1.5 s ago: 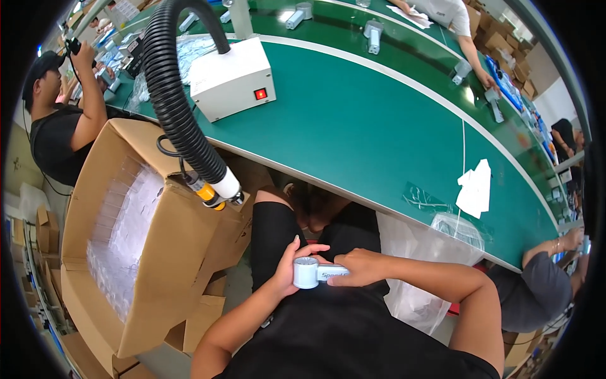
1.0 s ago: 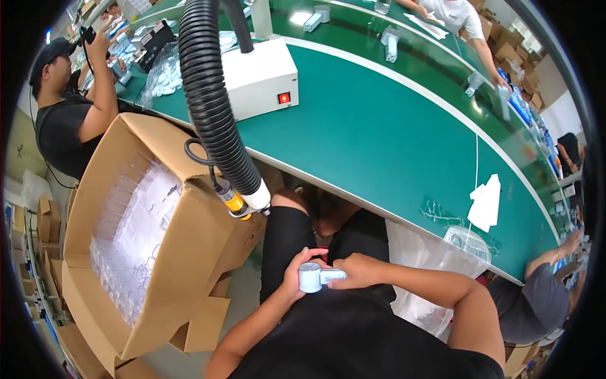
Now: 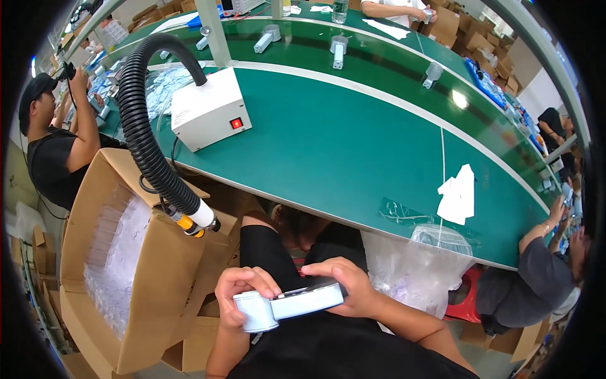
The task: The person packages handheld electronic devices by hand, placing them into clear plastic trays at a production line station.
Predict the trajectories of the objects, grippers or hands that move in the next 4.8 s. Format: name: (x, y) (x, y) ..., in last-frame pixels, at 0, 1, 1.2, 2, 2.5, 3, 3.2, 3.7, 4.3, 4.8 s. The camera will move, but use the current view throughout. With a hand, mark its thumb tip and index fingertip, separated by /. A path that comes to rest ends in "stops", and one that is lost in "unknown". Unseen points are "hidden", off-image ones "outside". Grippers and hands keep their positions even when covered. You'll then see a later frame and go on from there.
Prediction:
light blue handheld device: (282, 306) (392, 56) (361, 57) stops
light blue handheld device: (432, 75) (432, 75) (432, 75) (430, 66) (434, 160) (366, 231) (319, 247) (281, 228) (255, 222) (288, 234)
clear plastic cover: hidden hidden hidden hidden (169, 222) (110, 310) (256, 331) (248, 255) (237, 265) (272, 268)
left hand: (239, 318)/(252, 271) (265, 267)/(284, 259) (250, 272)/(264, 263) (171, 246)/(170, 225) (172, 235)/(173, 218) (120, 325)/(109, 310) (251, 324)/(257, 312) (255, 241)/(237, 220) (251, 277)/(220, 242) (290, 288)/(256, 231)
right hand: (316, 300)/(318, 266) (377, 77)/(390, 81) (383, 56)/(392, 65) (445, 76)/(442, 70) (455, 191)/(444, 166) (385, 257)/(371, 226) (342, 265)/(328, 247) (281, 252)/(283, 234) (253, 242)/(252, 227) (282, 266)/(275, 233)

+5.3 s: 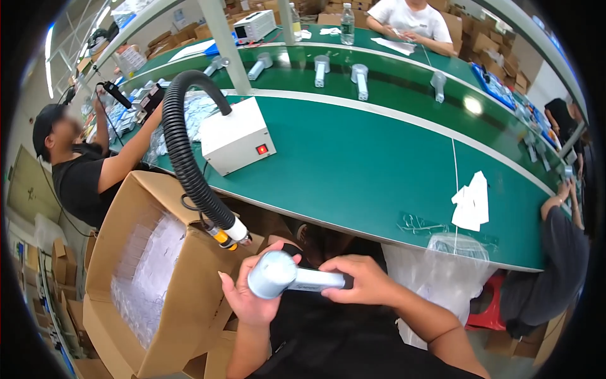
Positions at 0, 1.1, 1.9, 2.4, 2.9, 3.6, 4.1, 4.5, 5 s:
light blue handheld device: (294, 277) (316, 305) (373, 65) (377, 82) stops
light blue handheld device: (438, 86) (438, 86) (445, 84) (447, 84) (478, 110) (231, 233) (295, 234) (304, 262) (292, 284)
clear plastic cover: (317, 280) (324, 299) hidden hidden hidden hidden hidden hidden hidden
clear plastic cover: hidden hidden hidden hidden (122, 332) (250, 275) (288, 273) (295, 268) (315, 292)
left hand: (219, 273)/(265, 254) (296, 276)/(319, 278) (147, 318)/(140, 309) (149, 294)/(143, 298) (99, 323)/(117, 324) (250, 269)/(236, 252) (308, 284)/(270, 252) (312, 270)/(264, 240) (255, 301)/(270, 260)
right hand: (328, 291)/(324, 271) (325, 308)/(335, 299) (428, 80)/(433, 76) (435, 90)/(442, 91) (484, 144)/(478, 133) (252, 252)/(255, 235) (290, 264)/(299, 233) (305, 281)/(303, 249) (320, 307)/(319, 265)

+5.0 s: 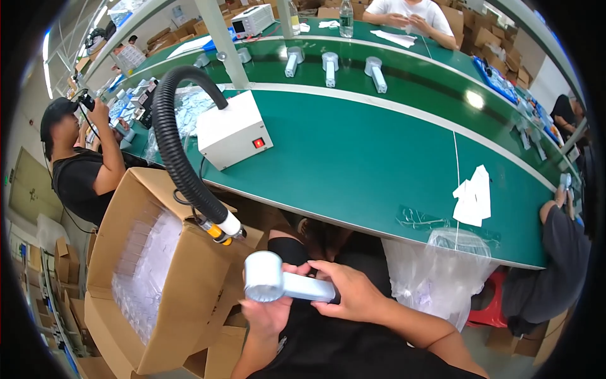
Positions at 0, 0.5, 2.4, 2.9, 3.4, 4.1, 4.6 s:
light blue handheld device: (284, 281) (286, 295) hidden hidden hidden (275, 92) (275, 92)
crumpled clear plastic film: hidden hidden (118, 295) (122, 286) (90, 286) (155, 287) (153, 316)
left hand: (249, 298)/(265, 256) (243, 309)/(256, 259) (112, 297)/(111, 296) (117, 283)/(116, 285) (84, 279)/(85, 280) (157, 298)/(153, 298) (153, 309)/(153, 310)
right hand: (317, 304)/(316, 260) (328, 303)/(329, 280) unknown

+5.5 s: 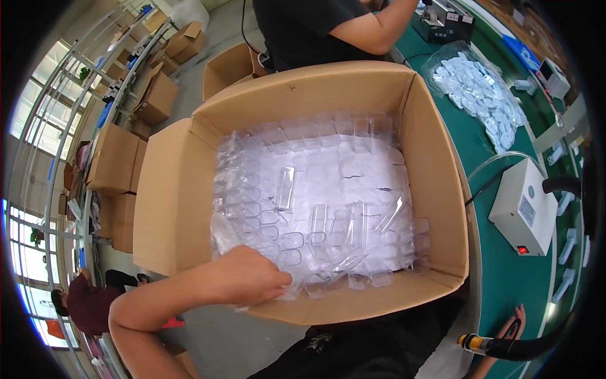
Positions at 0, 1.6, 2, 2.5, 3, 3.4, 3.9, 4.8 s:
crumpled clear plastic film: (260, 280) (238, 258) (204, 236) (225, 257) (214, 260) (231, 245) (227, 252) (204, 202)
left hand: (279, 288)/(271, 283) (243, 242)/(236, 240) (240, 276)/(235, 268) (245, 270)/(241, 263) (218, 233)/(219, 227) (251, 254)/(243, 247) (244, 251)/(242, 242) (191, 187)/(189, 180)
right hand: (515, 318)/(519, 310) (518, 310)/(522, 301) (519, 302)/(523, 294) (516, 315)/(520, 305) (518, 311)/(521, 305) (510, 314)/(520, 305) (509, 315)/(520, 304) (509, 311)/(520, 300)

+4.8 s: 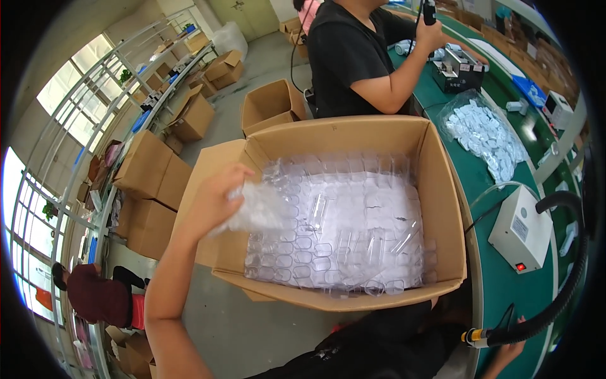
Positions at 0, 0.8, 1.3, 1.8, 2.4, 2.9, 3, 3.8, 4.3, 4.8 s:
crumpled clear plastic film: (256, 208) (246, 168) (252, 175) (259, 173) (256, 161) (251, 190) (253, 190) (243, 180) (254, 197) (254, 188)
left hand: (247, 195)/(247, 189) (266, 168)/(266, 167) (260, 156)/(261, 149) (274, 162)/(270, 161) (250, 137)/(246, 137) (278, 188)/(273, 185) (279, 184)/(276, 181) (258, 150)/(257, 146) (280, 185)/(278, 183) (253, 155)/(253, 150)

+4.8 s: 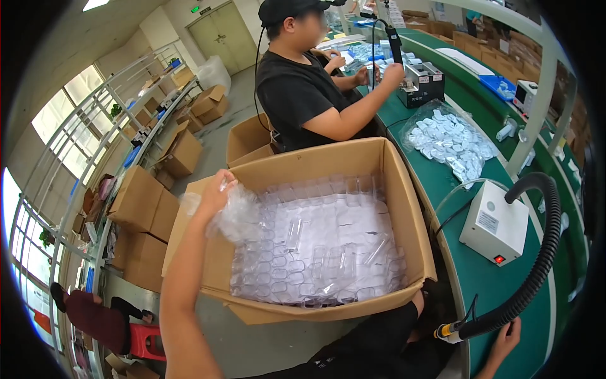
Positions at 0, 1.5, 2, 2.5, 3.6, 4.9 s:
crumpled clear plastic film: (235, 214) (221, 207) (195, 198) (219, 207) (221, 209) (226, 213)
left hand: (232, 185)/(233, 181) (240, 210)/(242, 205) (221, 195)/(224, 191) (246, 220)/(250, 218) (243, 223)/(243, 220) (255, 229)/(255, 226)

